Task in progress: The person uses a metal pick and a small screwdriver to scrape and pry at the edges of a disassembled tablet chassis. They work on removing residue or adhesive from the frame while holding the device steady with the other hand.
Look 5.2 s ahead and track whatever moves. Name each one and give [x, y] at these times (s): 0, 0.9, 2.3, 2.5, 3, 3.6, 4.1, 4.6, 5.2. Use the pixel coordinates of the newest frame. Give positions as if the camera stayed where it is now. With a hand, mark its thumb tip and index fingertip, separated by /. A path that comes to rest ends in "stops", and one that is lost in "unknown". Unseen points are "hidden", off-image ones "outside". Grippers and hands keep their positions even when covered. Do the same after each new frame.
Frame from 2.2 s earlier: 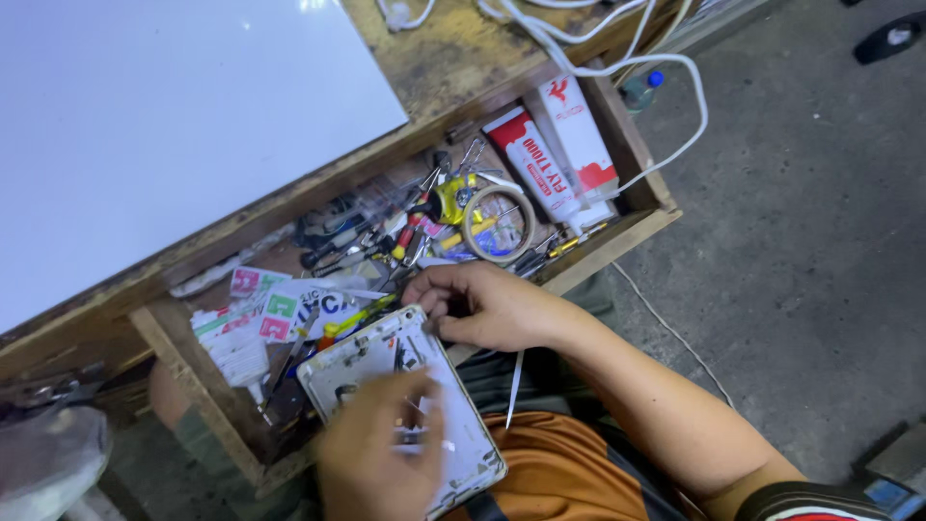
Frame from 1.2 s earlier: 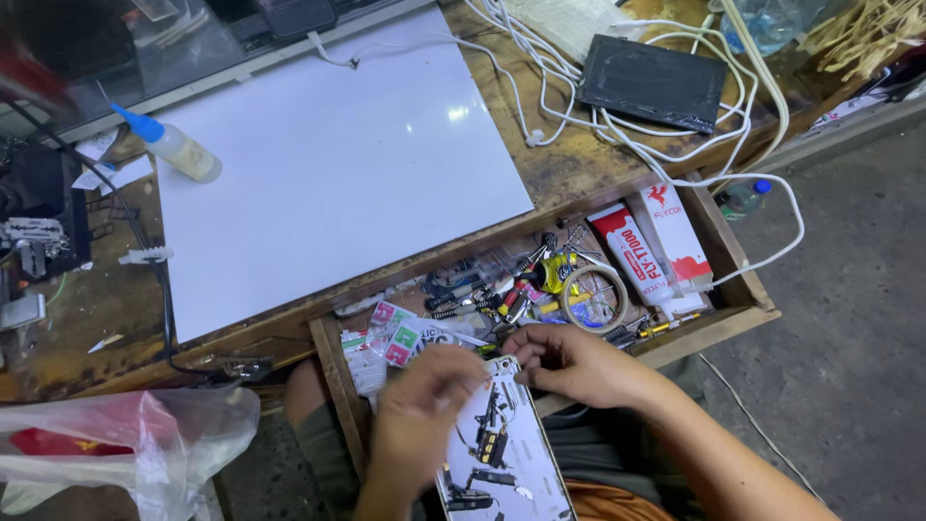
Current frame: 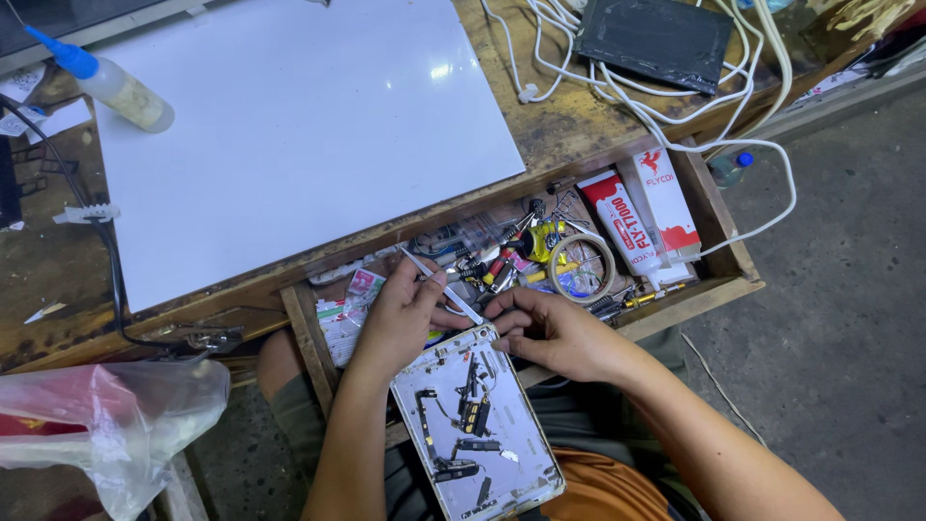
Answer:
silver tablet chassis: [476, 426] [473, 432] [477, 430] [480, 429] [477, 429] [473, 425] [477, 424] [462, 410] [465, 419]
thin metal pick: [441, 287] [444, 293] [442, 310] [450, 323] [443, 325] [438, 351] [385, 358] [337, 364] [356, 377]
left hand: [441, 274]/[446, 274] [457, 296]/[451, 288] [453, 310]/[443, 307] [461, 322]/[452, 318] [458, 327]/[449, 321] [464, 345]/[458, 338] [455, 366]/[450, 361] [355, 360]/[359, 354] [374, 369]/[374, 366]
right hand: [504, 345]/[488, 319] [501, 354]/[486, 335] [502, 354]/[484, 324] [503, 352]/[485, 323] [501, 354]/[485, 326] [515, 347]/[487, 326] [517, 338]/[489, 323] [503, 323]/[484, 307] [479, 366]/[477, 326]

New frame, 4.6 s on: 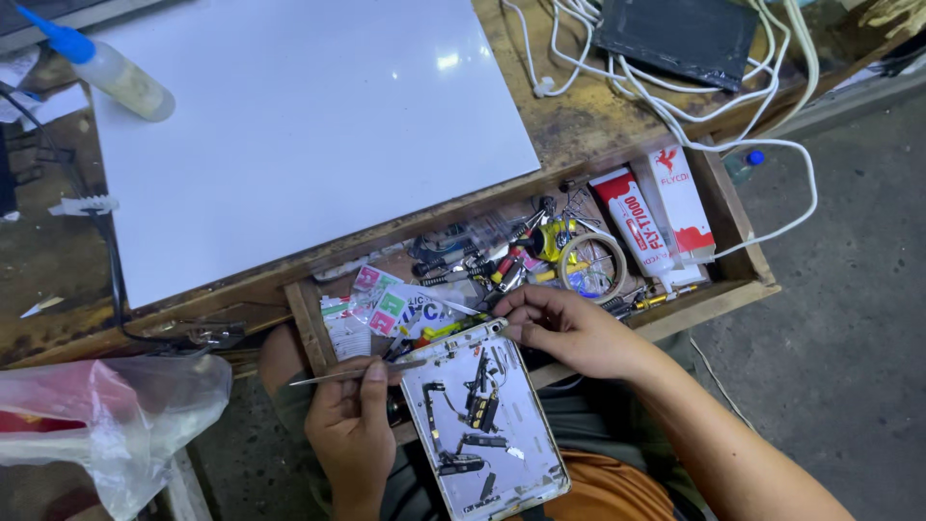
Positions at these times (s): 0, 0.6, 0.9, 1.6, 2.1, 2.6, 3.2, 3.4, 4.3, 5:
thin metal pick: [354, 373] [373, 386] [375, 385] [377, 387] [377, 386] [375, 388] [376, 388] [372, 380] [397, 386] [393, 379]
left hand: [372, 369]/[375, 363] [390, 379]/[390, 375] [393, 379]/[393, 375] [394, 379]/[393, 376] [395, 380]/[394, 375] [394, 379]/[393, 376] [393, 381]/[392, 378] [392, 382]/[393, 380] [420, 381]/[410, 375] [408, 375]/[403, 372]
right hand: [519, 334]/[499, 318] [495, 377]/[493, 337] [492, 376]/[493, 336] [495, 372]/[494, 337] [494, 372]/[495, 335] [496, 374]/[498, 334] [493, 371]/[496, 338] [507, 341]/[496, 333] stops

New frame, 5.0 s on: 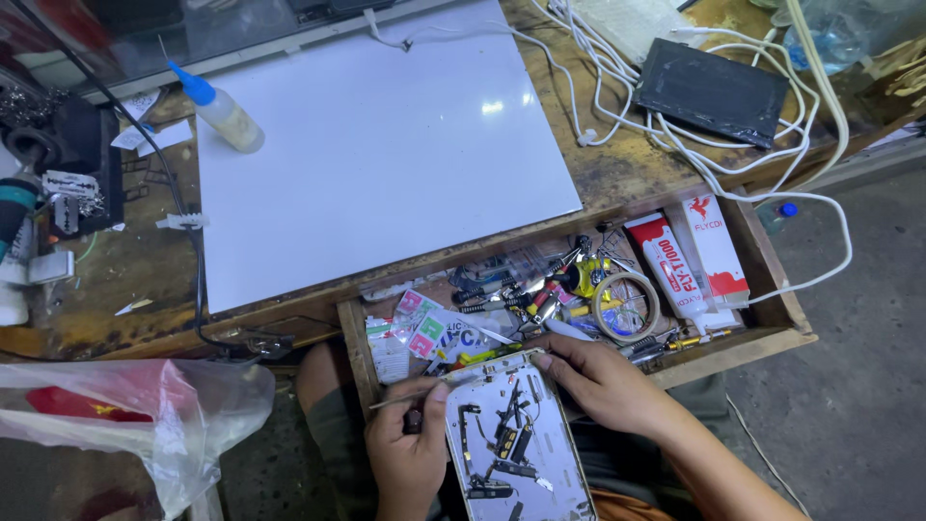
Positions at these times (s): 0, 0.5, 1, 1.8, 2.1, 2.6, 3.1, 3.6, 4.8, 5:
thin metal pick: [425, 391] [426, 371] [413, 377] [430, 378] stops
left hand: [440, 388]/[435, 385] [442, 369]/[439, 368] [431, 372]/[428, 371] [445, 373]/[440, 377] [443, 373]/[437, 378] [448, 373]/[445, 374] [439, 375]/[433, 376] stops

